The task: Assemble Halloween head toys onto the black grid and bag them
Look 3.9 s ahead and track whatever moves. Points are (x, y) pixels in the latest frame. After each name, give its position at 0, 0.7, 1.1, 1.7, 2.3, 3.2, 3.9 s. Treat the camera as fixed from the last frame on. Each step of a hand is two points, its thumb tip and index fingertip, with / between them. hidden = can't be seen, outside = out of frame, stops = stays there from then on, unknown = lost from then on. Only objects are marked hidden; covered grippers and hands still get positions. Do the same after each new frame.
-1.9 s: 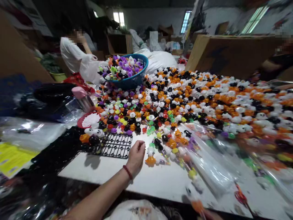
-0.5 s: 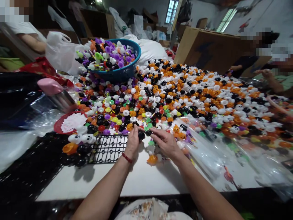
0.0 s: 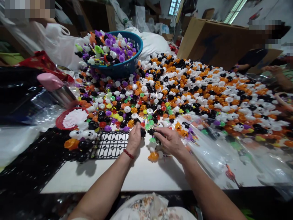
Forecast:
black toy head: (143, 133) (145, 138) (150, 138) hidden hidden hidden hidden
pen with black collar: (152, 132) (147, 140) (154, 139) hidden hidden hidden hidden
orange pumpkin head: hidden hidden hidden hidden (131, 124) (139, 136) (142, 136)
pen with white collar: hidden hidden hidden hidden (135, 117) (142, 133) (146, 134)
left hand: (139, 123)/(144, 130) (141, 127)/(144, 134) (146, 131)/(148, 136) (135, 127)/(134, 122) (129, 119)/(131, 120) (138, 125)/(138, 134) (140, 125)/(140, 133)
right hand: (154, 134)/(151, 129) (146, 140)/(145, 141) (154, 138)/(151, 138) (148, 125)/(145, 126) (139, 125)/(138, 122) (141, 137)/(143, 141) (146, 134)/(147, 136)

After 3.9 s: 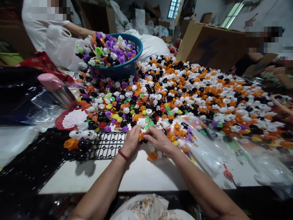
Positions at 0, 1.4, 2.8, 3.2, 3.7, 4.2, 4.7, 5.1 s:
black toy head: hidden hidden (133, 121) (143, 129) (151, 137) (150, 140) (150, 147) hidden
pen with green collar: hidden hidden hidden (156, 130) (156, 140) (156, 142) (154, 145) hidden
left hand: (139, 126)/(140, 133) (143, 129)/(145, 134) (139, 121)/(137, 115) (142, 127)/(143, 123) (152, 133)/(150, 132) (149, 132)/(149, 136) (149, 139)/(149, 146) (140, 118)/(141, 117)
right hand: (146, 135)/(146, 136) (155, 138)/(148, 135) (144, 118)/(142, 114) (156, 134)/(152, 123) (158, 144)/(156, 141) (159, 144)/(157, 145) (155, 149)/(153, 150) (173, 127)/(169, 125)

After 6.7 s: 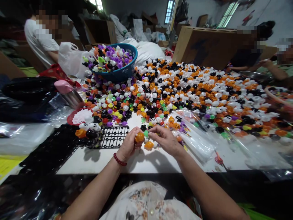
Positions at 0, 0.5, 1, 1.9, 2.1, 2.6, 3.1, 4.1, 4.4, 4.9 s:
orange pumpkin head: (140, 137) (140, 146) (144, 142) hidden hidden hidden hidden hidden hidden hidden
pen with green collar: (146, 134) (145, 145) (149, 142) hidden hidden hidden hidden hidden hidden hidden
black toy head: hidden hidden hidden (142, 125) (140, 122) (133, 127) (132, 139) (131, 180) (132, 175) hidden
pen with green collar: hidden hidden hidden hidden hidden hidden (143, 126) (139, 174) (142, 174) (143, 164)
left hand: (140, 130)/(141, 135) (142, 135)/(142, 143) (143, 130)/(142, 140) (146, 128)/(142, 127) (142, 124)/(139, 121) (136, 131)/(133, 123) (130, 141)/(132, 135) (130, 169)/(130, 177) (133, 166)/(137, 166) unknown
right hand: (149, 134)/(148, 134) (146, 146)/(146, 148) (151, 143)/(150, 138) (165, 123)/(163, 119) (157, 120)/(154, 120) (145, 121)/(143, 122) (142, 130)/(140, 125) (137, 182)/(138, 178) (141, 177)/(140, 174) unknown

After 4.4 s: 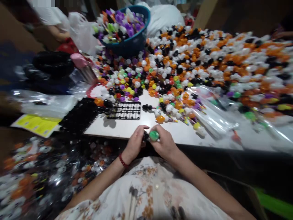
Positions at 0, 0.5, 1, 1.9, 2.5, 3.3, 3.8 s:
pen with green collar: (154, 136) (155, 130) (155, 126) (155, 126) (160, 110) (161, 117) (162, 118)
black toy head: hidden hidden hidden hidden (151, 107) (155, 117) (155, 118)

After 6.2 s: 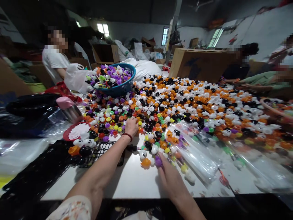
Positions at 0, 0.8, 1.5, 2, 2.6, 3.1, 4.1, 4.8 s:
pen with purple collar: (158, 161) (157, 157) (156, 167) (153, 162) hidden hidden hidden hidden
white ghost head: hidden (142, 134) (148, 166) hidden hidden hidden hidden hidden
black toy head: hidden hidden hidden hidden (133, 137) (135, 140) (133, 156) (140, 165)
pen with black collar: hidden hidden hidden hidden hidden hidden (141, 152) (148, 165)
left hand: (138, 123)/(140, 121) (145, 137)/(145, 130) (146, 165)/(150, 163) unknown
right hand: (162, 167)/(158, 151) (162, 162)/(159, 153) (160, 169)/(156, 164) (159, 161)/(155, 160) (153, 155)/(148, 151) (144, 123)/(143, 122) (145, 152)/(141, 149) (152, 166)/(149, 164)

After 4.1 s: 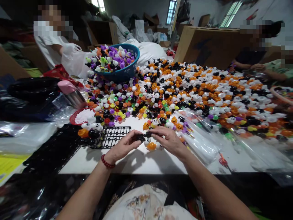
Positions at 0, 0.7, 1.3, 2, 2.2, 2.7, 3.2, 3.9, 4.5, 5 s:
black toy head: (140, 138) (147, 146) (154, 130) hidden hidden hidden hidden hidden hidden hidden
pen with black collar: (148, 134) (156, 146) (162, 129) hidden hidden hidden hidden hidden hidden hidden
black toy head: hidden hidden hidden (135, 119) (132, 121) (126, 130) (133, 133) (141, 133) (149, 121) hidden
pen with orange collar: hidden hidden hidden hidden hidden hidden (139, 132) (145, 135) (154, 124) hidden
left hand: (141, 142)/(144, 136) (147, 140)/(149, 143) (143, 125)/(145, 130) (138, 123)/(137, 120) (135, 119)/(134, 120) (121, 122)/(126, 128) (128, 123)/(132, 131) (138, 125)/(138, 134) (139, 120)/(143, 129) (134, 111)/(132, 110)
right hand: (152, 135)/(148, 132) (160, 147)/(156, 145) (167, 133)/(163, 130) (150, 129)/(146, 125) (149, 122)/(145, 122) (138, 117)/(137, 114) (143, 134)/(141, 135) (148, 138)/(146, 141) (158, 126)/(154, 126) (144, 116)/(143, 117)

